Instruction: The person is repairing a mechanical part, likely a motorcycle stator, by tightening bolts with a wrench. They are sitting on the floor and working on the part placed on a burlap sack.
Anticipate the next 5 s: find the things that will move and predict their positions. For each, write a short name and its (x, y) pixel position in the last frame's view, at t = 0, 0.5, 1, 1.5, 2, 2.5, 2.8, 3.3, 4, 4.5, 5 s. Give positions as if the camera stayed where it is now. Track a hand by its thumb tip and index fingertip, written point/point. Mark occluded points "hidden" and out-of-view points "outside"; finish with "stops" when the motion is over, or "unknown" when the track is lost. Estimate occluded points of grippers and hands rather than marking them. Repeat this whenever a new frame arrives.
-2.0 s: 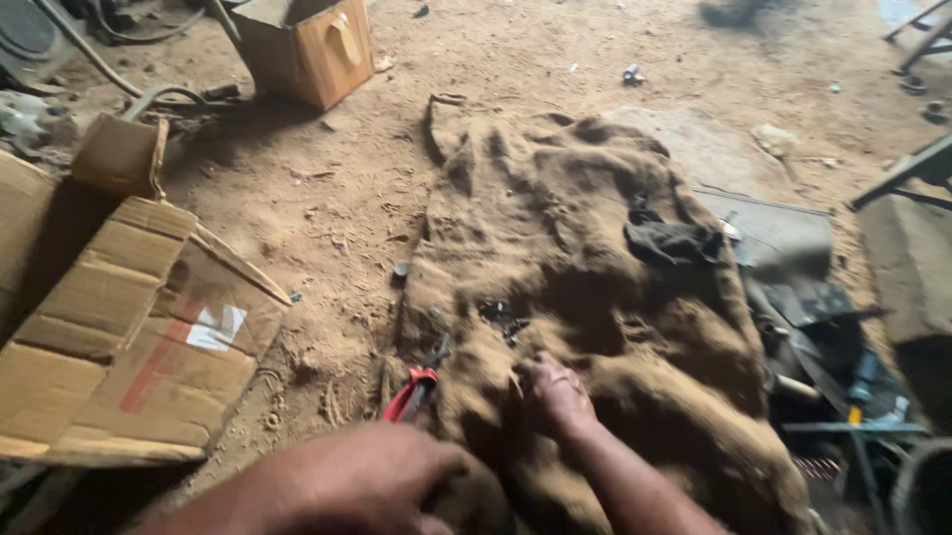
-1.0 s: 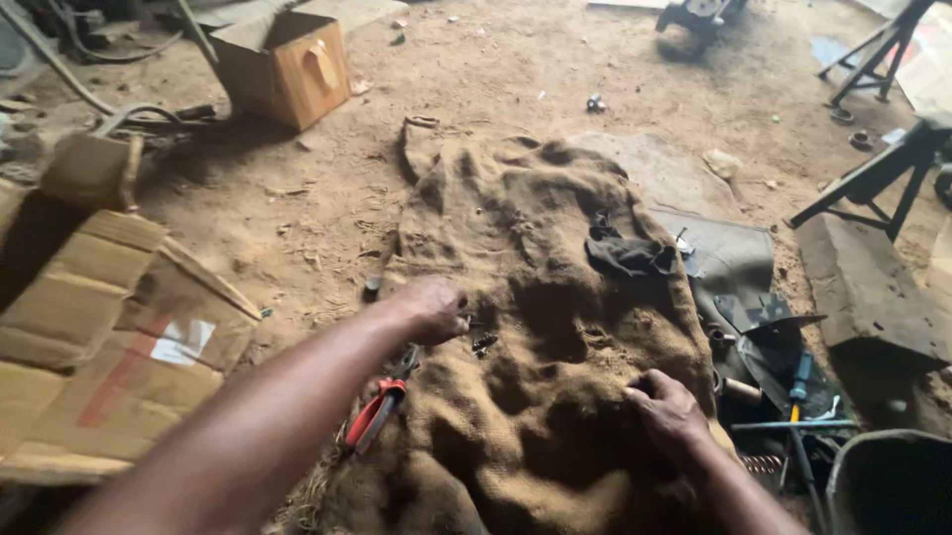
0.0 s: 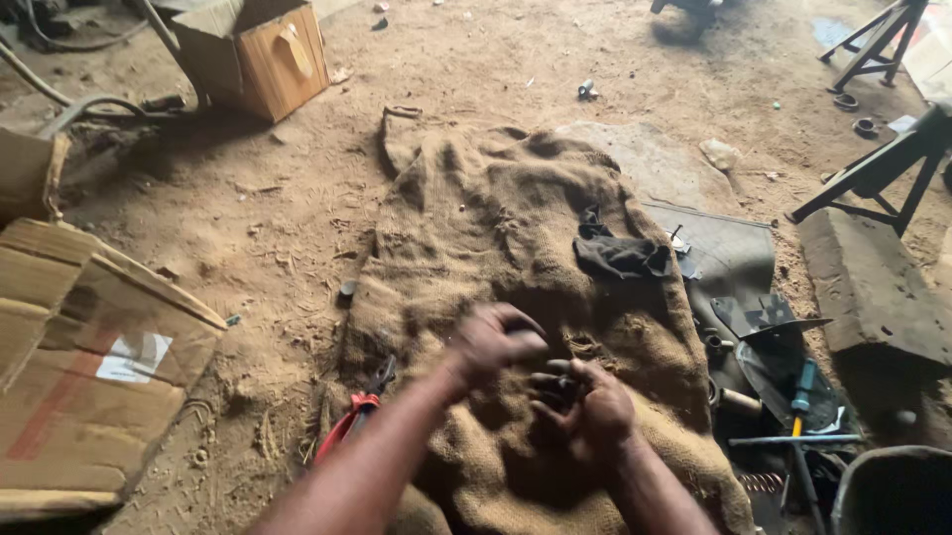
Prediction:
handful of small dark bolts: (556, 391) (609, 413) (588, 410) (591, 425) (550, 430) (570, 461) (564, 461) (562, 466) (557, 473) (537, 441) (543, 461)
left hand: (539, 344)/(535, 341) (437, 348)/(434, 323) (454, 354)/(465, 343) (446, 369)/(450, 358) (528, 377)/(529, 362) (439, 348)/(439, 340) (439, 358)/(437, 359) (419, 361)/(416, 356) (428, 351)/(425, 360) (537, 404)/(537, 408) (517, 356)/(525, 364)
right hand: (585, 362)/(557, 367) (618, 369)/(603, 392) (593, 373)/(581, 396) (590, 390)/(585, 409) (561, 381)/(529, 405) (556, 426)/(551, 443) (550, 425)/(549, 445) (548, 429)/(549, 452) (545, 435)/(548, 457) (533, 412)/(515, 433) (536, 427)/(528, 442)

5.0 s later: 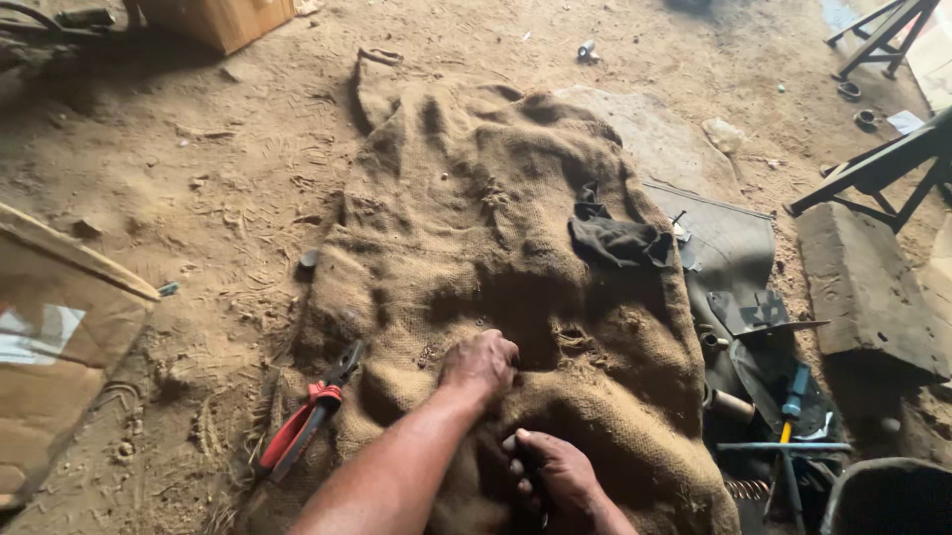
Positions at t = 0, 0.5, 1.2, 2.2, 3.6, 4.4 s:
handful of small dark bolts: (530, 468) (550, 469) (559, 507) hidden hidden hidden
left hand: (506, 353)/(514, 361) (541, 446)/(544, 434) outside outside (431, 422)/(428, 415) outside
right hand: (523, 431)/(514, 447) (552, 417)/(537, 431) (545, 461)/(534, 476) outside/(861, 534) (475, 319)/(473, 316) (572, 349)/(565, 335)

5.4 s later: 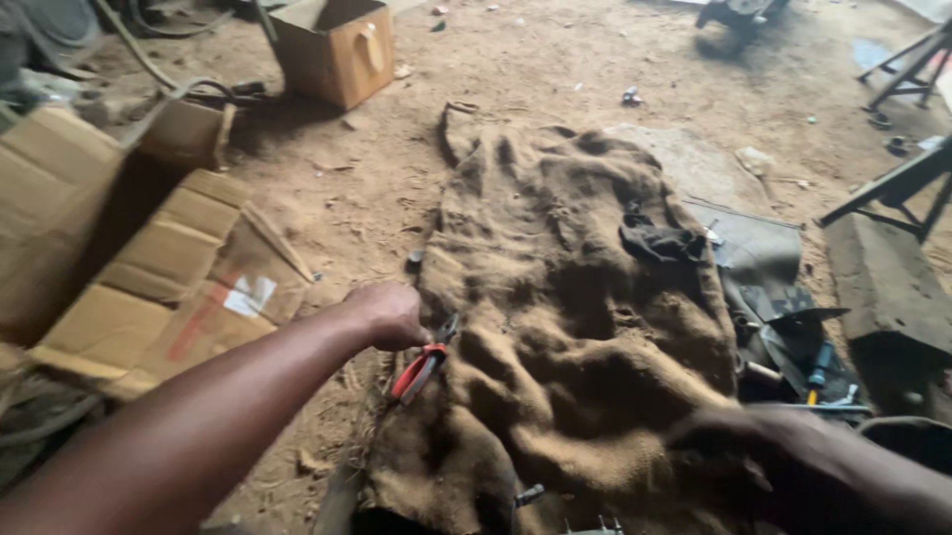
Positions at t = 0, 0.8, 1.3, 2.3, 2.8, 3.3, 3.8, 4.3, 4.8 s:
red-handled pliers: (430, 355) (490, 287) (886, 428) (681, 520) stops
round grey metal motor housing with wires: (589, 529) (589, 529) (589, 529) (589, 529) (589, 529) outside (562, 489) (528, 383) (531, 377)
left hand: (422, 344)/(405, 326) (501, 310)/(495, 321) (751, 434)/(755, 409) (513, 308)/(493, 279) (773, 409)/(767, 368) outside/(645, 515) (583, 506)/(544, 417) (545, 368)/(480, 344) (539, 380)/(488, 322)
right hand: (755, 413)/(706, 421) (748, 435)/(731, 411) (825, 428)/(823, 422) (740, 466)/(737, 435) (779, 434)/(769, 408) (812, 424)/(812, 422) (841, 390)/(830, 393) (803, 431)/(800, 422) (795, 443)/(792, 433)

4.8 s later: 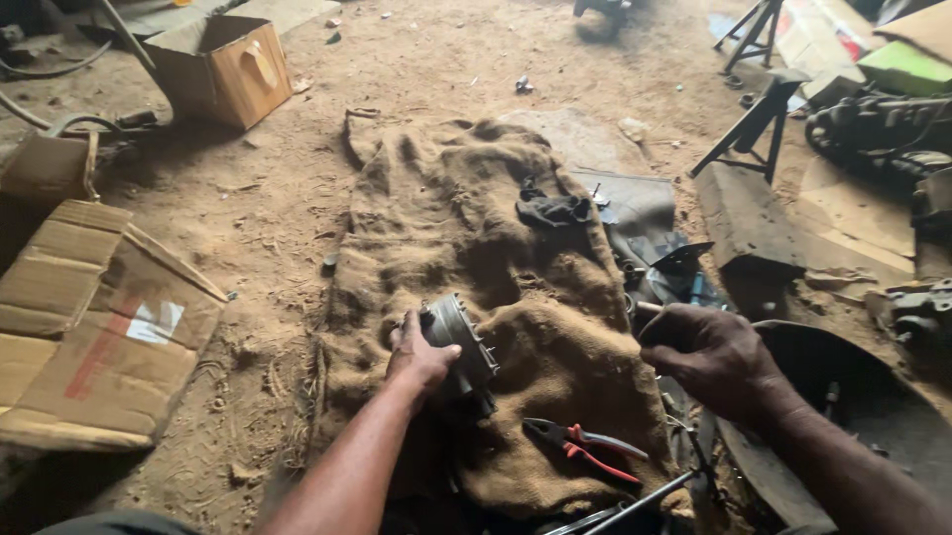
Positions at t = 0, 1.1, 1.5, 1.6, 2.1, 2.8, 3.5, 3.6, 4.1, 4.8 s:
round grey metal motor housing with wires: (455, 354) (451, 353) (451, 351) (452, 351) (450, 352) (519, 382) (523, 381) (528, 379) (530, 356) (463, 337)
left hand: (457, 352)/(406, 308) (436, 361)/(406, 316) (440, 358)/(398, 311) (442, 357)/(398, 310) (436, 362)/(396, 314) (560, 425)/(570, 389) (564, 427)/(570, 415) (538, 405)/(557, 390) (531, 397)/(530, 327) (460, 320)/(438, 295)
right hand: (646, 354)/(645, 348) (546, 354)/(545, 346) (516, 365)/(516, 363) (514, 365)/(513, 366) (527, 360)/(524, 361) (610, 351)/(605, 350) (601, 356)/(597, 362) (598, 354)/(597, 359) (587, 356)/(592, 361) (484, 352)/(485, 347)

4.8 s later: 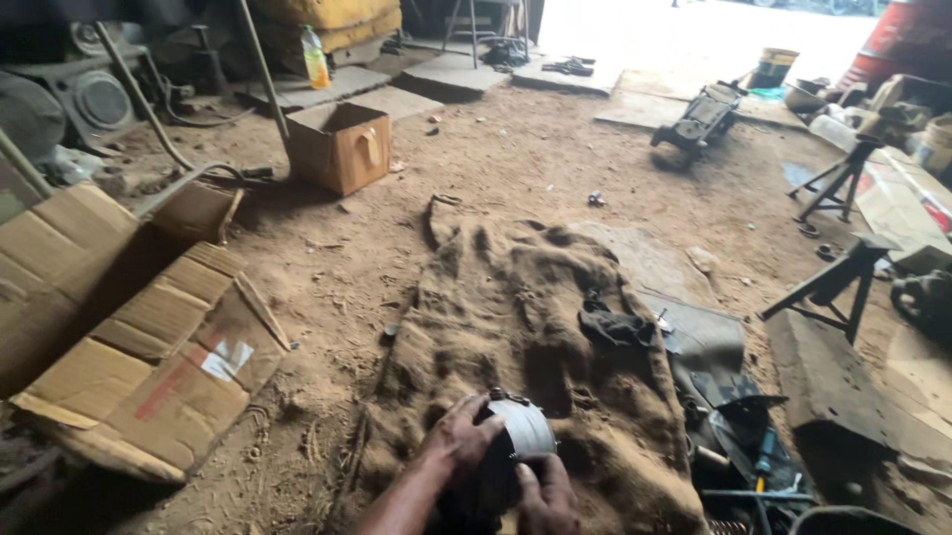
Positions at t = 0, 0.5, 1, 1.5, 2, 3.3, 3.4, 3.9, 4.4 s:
round grey metal motor housing with wires: (507, 449) (444, 451) (458, 450) (457, 448) (457, 446) (461, 446) (463, 445) (461, 458) (458, 446)
left hand: (499, 423)/(479, 392) (431, 417)/(425, 387) (450, 390)/(449, 387) (451, 392)/(443, 389) (448, 393)/(442, 390) (453, 392)/(444, 388) (453, 393)/(444, 390) (453, 401)/(442, 399) (450, 392)/(442, 390)
right hand: (519, 463)/(521, 458) (527, 471)/(523, 466) (515, 479)/(513, 470) (498, 478)/(494, 467) (495, 475)/(490, 467) (497, 469)/(494, 481) (497, 469)/(494, 484) (514, 468)/(502, 495) (498, 465)/(496, 485)

